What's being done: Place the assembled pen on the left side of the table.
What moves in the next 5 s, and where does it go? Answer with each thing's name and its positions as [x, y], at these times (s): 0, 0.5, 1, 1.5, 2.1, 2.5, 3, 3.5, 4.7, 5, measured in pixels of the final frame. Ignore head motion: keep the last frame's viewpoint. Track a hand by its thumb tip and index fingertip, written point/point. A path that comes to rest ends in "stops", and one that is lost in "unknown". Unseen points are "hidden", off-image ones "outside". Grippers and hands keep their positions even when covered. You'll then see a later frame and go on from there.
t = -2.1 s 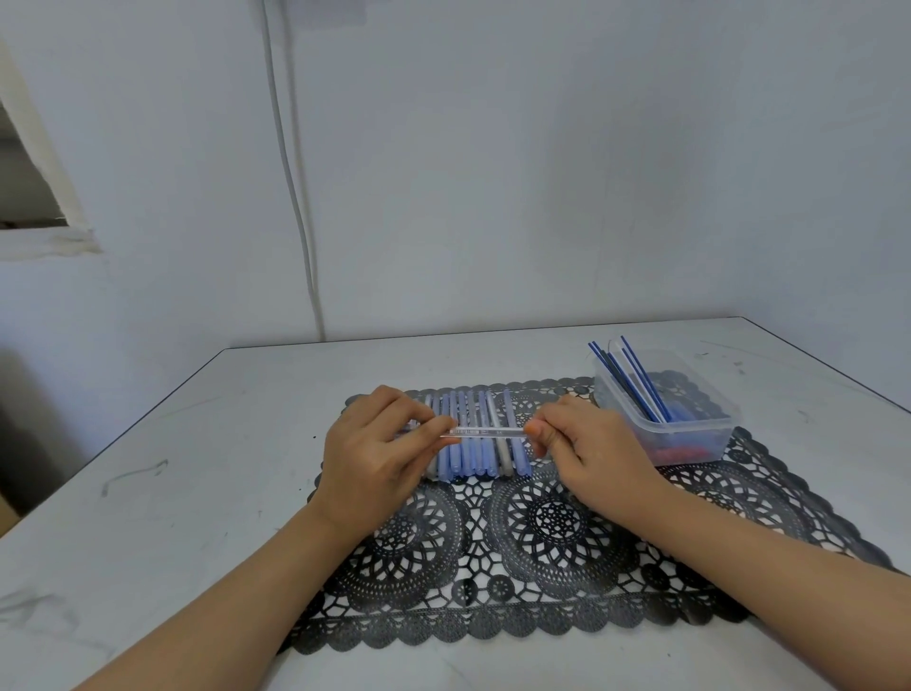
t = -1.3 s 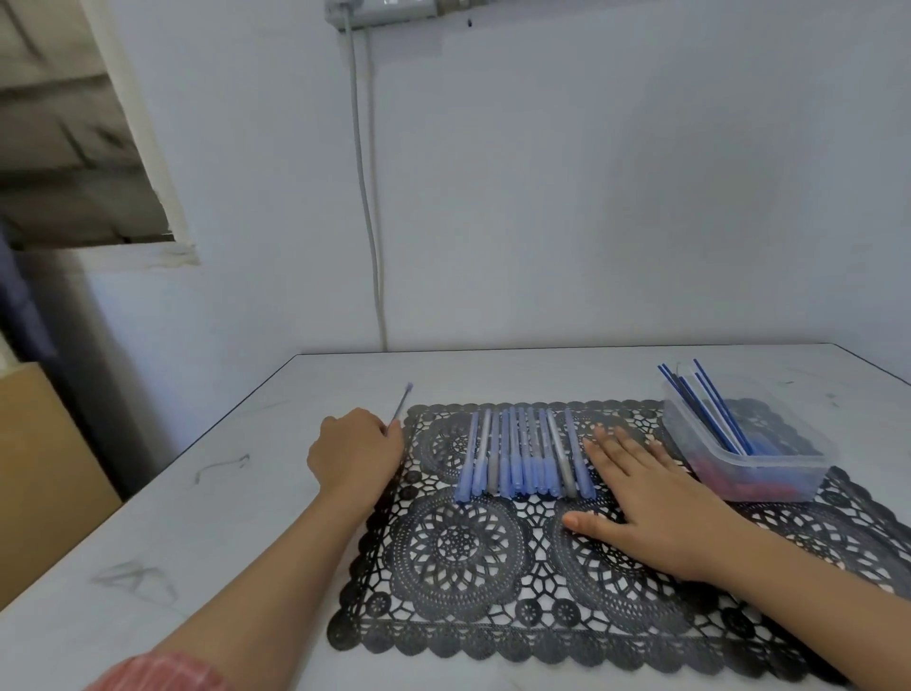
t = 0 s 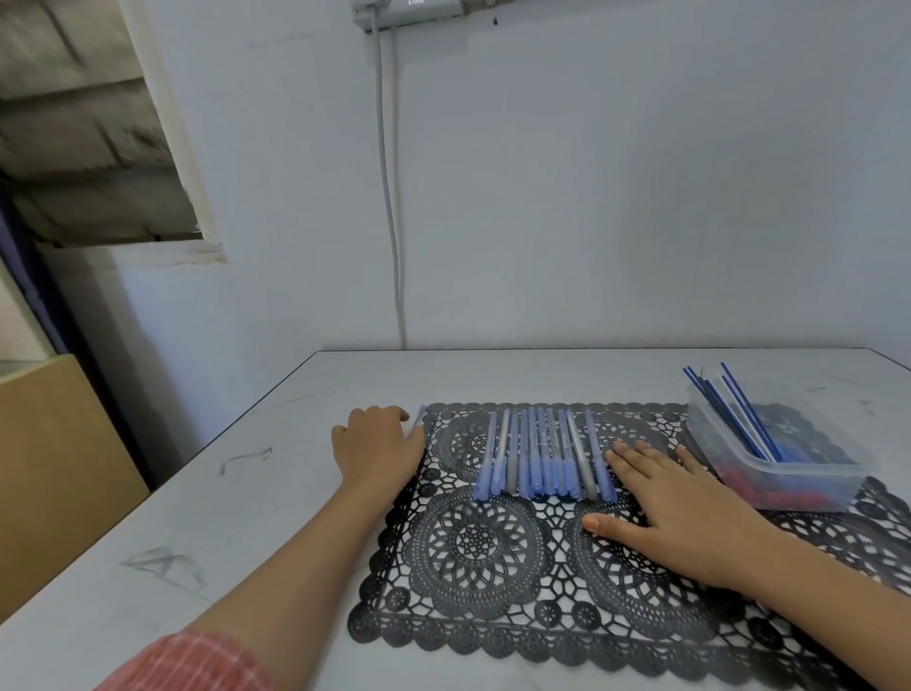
translucent blue capped pen: [413, 427] [424, 436] [437, 446] stops
translucent blue pen barrel: [598, 454] [598, 454] [604, 443] [625, 465] [599, 434] [568, 442] [541, 463] [547, 478] [554, 475] [552, 473]
small blue pen end plug: hidden hidden hidden [592, 429] [544, 367] [538, 373] [591, 446] [602, 470] [608, 477] [608, 476]
left hand: [416, 415]/[403, 409] [469, 434]/[467, 401] [474, 440]/[469, 411] [474, 441]/[469, 412] [541, 399]/[558, 399] [548, 406]/[552, 406] [571, 456]/[569, 450] [573, 489]/[566, 468] [570, 480]/[564, 464] [570, 478]/[563, 461]
right hand: [593, 522]/[597, 436] [599, 491]/[571, 436] [594, 473]/[575, 435] [622, 469]/[613, 451] [607, 459]/[590, 421] [579, 491]/[569, 444] [605, 451]/[594, 412] [603, 469]/[593, 460] [596, 483]/[594, 467] [598, 462]/[585, 455]

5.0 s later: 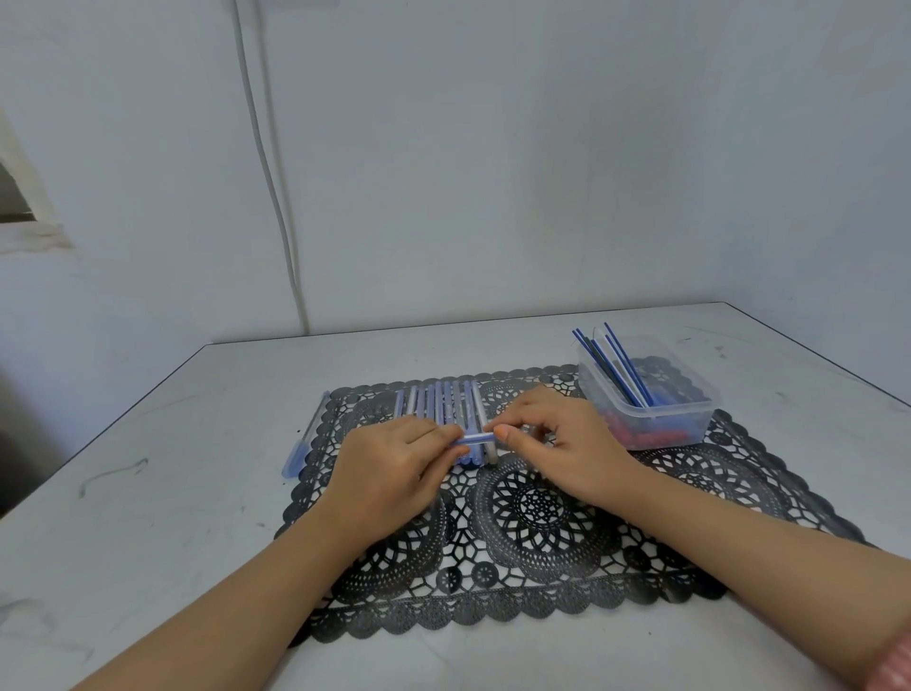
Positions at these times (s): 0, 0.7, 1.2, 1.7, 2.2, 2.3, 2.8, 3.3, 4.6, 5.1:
translucent blue pen barrel: [448, 443] [448, 440] [448, 441] [448, 439] [449, 438] [449, 436] [447, 425] [451, 427] [438, 414] [439, 414]
small blue pen end plug: [503, 439] [502, 437] [501, 436] [502, 432] [506, 431] [507, 427] hidden hidden hidden [528, 435]
left hand: [466, 446]/[461, 430] [464, 443]/[461, 430] [464, 443]/[460, 430] [465, 441]/[462, 429] [461, 441]/[459, 429] [461, 438]/[457, 427] [455, 424]/[451, 411] [457, 424]/[456, 410] [441, 412]/[435, 404] [442, 414]/[438, 404]
right hand: [494, 427]/[482, 422] [497, 421]/[485, 412] [495, 441]/[489, 428] [492, 438]/[483, 419] [493, 440]/[489, 420] [496, 434]/[489, 415] [513, 425]/[487, 406] [515, 429]/[496, 420] [526, 424]/[509, 419] [512, 430]/[501, 406]

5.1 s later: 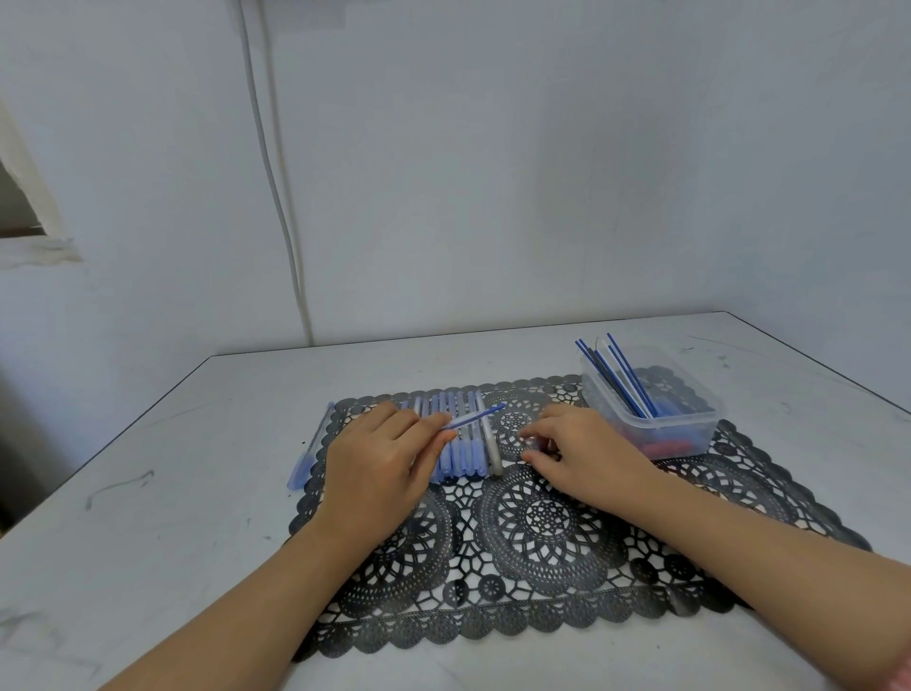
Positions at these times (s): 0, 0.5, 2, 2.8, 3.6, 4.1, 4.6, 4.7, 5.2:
blue ink refill: [470, 417] [475, 423] [528, 378] [585, 451] [617, 468] stops
left hand: [447, 426]/[443, 416] [454, 431]/[448, 419] [456, 432]/[449, 421] [458, 436]/[451, 425] [459, 434]/[452, 425] [461, 434]/[452, 426] stops
right hand: [516, 441]/[506, 417] [508, 427]/[498, 396] [585, 331]/[576, 326] [564, 389]/[564, 381] [567, 394]/[559, 390] [584, 366]/[570, 367] [622, 377]/[612, 364] [614, 381]/[610, 369] [613, 393]/[613, 373]

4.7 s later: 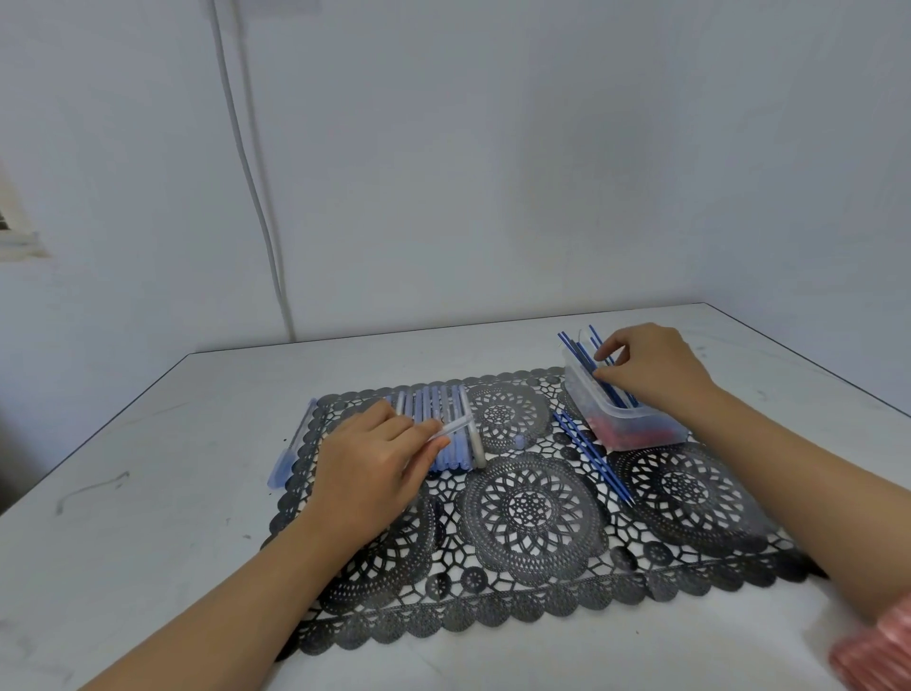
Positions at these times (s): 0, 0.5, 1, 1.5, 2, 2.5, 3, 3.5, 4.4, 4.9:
blue ink refill: [613, 366] [615, 365] [610, 356] [582, 314] [526, 365] [510, 391] hidden hidden [504, 411] [498, 409]
right hand: [596, 372]/[592, 361] [595, 384]/[595, 365] [618, 353]/[597, 355] [582, 326]/[561, 302] [535, 364]/[522, 357] [563, 405]/[478, 375] [522, 421]/[472, 404] [531, 418]/[475, 399] [494, 412]/[497, 401] [499, 405]/[515, 398]

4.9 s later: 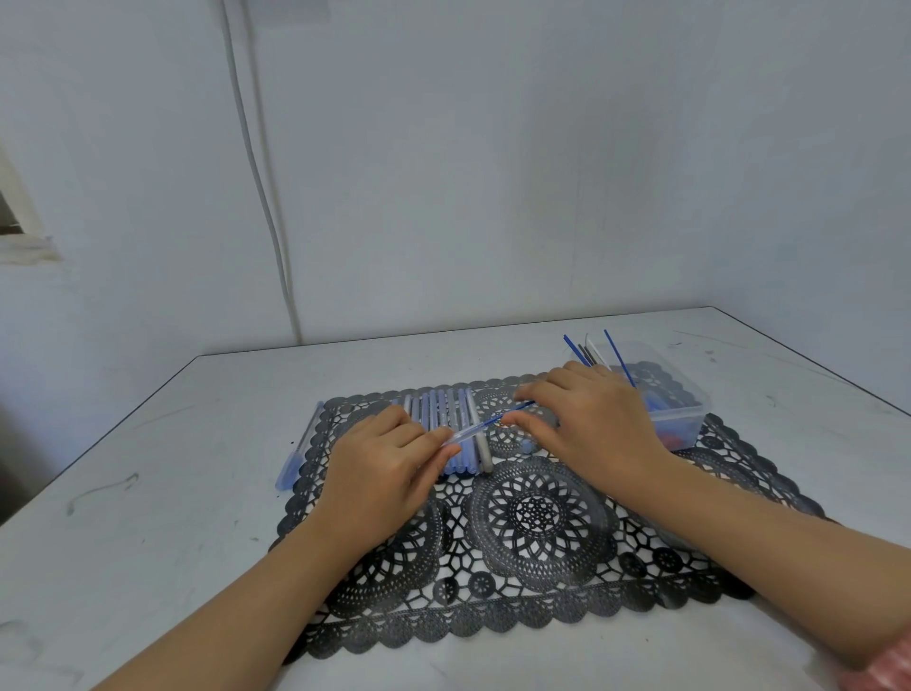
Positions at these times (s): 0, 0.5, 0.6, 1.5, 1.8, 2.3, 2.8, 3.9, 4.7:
small blue pen end plug: [528, 446] [528, 446] [528, 446] hidden hidden hidden [527, 447] [493, 432] [494, 438]
blue ink refill: [505, 413] [478, 432] [479, 432] [472, 441] [473, 444] [470, 437] [469, 436] hidden hidden
right hand: [506, 409]/[522, 402] [529, 436]/[497, 415] [512, 430]/[501, 417] [511, 430]/[485, 430] [496, 437]/[488, 433] [508, 418]/[490, 392] [517, 439]/[507, 438] [495, 435]/[485, 418] [497, 430]/[478, 421]

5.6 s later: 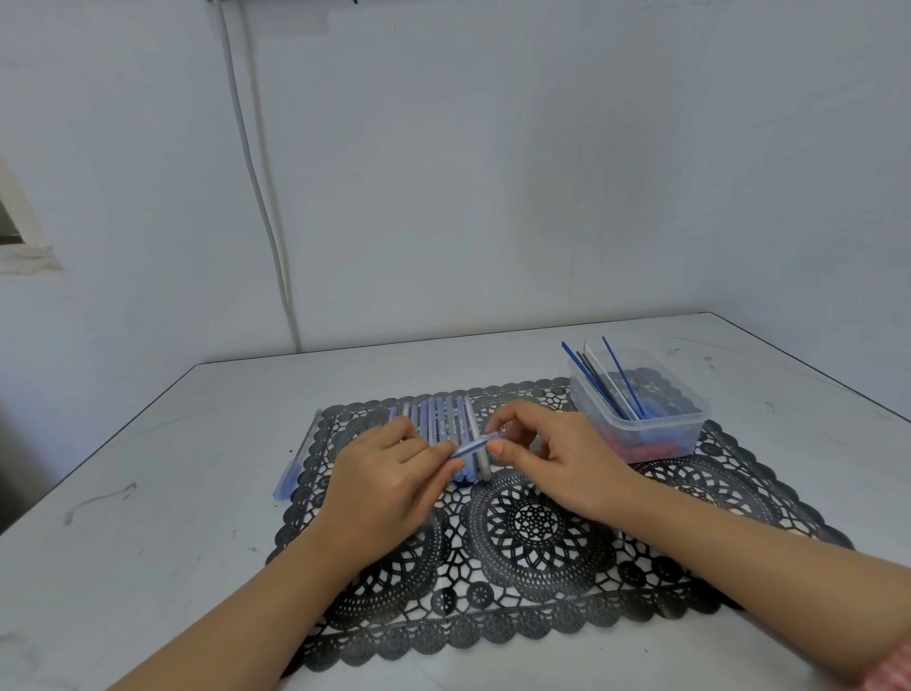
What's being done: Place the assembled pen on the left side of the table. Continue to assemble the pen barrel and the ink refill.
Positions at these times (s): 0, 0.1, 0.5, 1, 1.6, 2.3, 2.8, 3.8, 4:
translucent blue pen barrel: [451, 454] [451, 456] [453, 460] [454, 456] [456, 455] [350, 409] [280, 439] [300, 452] [293, 455]
small blue pen end plug: [494, 436] [492, 439] [491, 445] [491, 443] [426, 405] [367, 370] [289, 403] [312, 413] [311, 413]
left hand: [457, 459]/[453, 446] [460, 459]/[455, 446] [464, 459]/[455, 445] [462, 455]/[452, 440] [458, 451]/[455, 434] [360, 405]/[352, 383] [295, 424]/[275, 417] [298, 426]/[308, 434] [273, 406]/[288, 418]
right hand: [489, 441]/[483, 438] [490, 442]/[484, 441] [491, 438]/[487, 443] [490, 437]/[482, 440] [488, 434]/[511, 481] [491, 463]/[469, 432] [488, 468]/[466, 435] [484, 470]/[471, 447] [485, 473]/[490, 470]

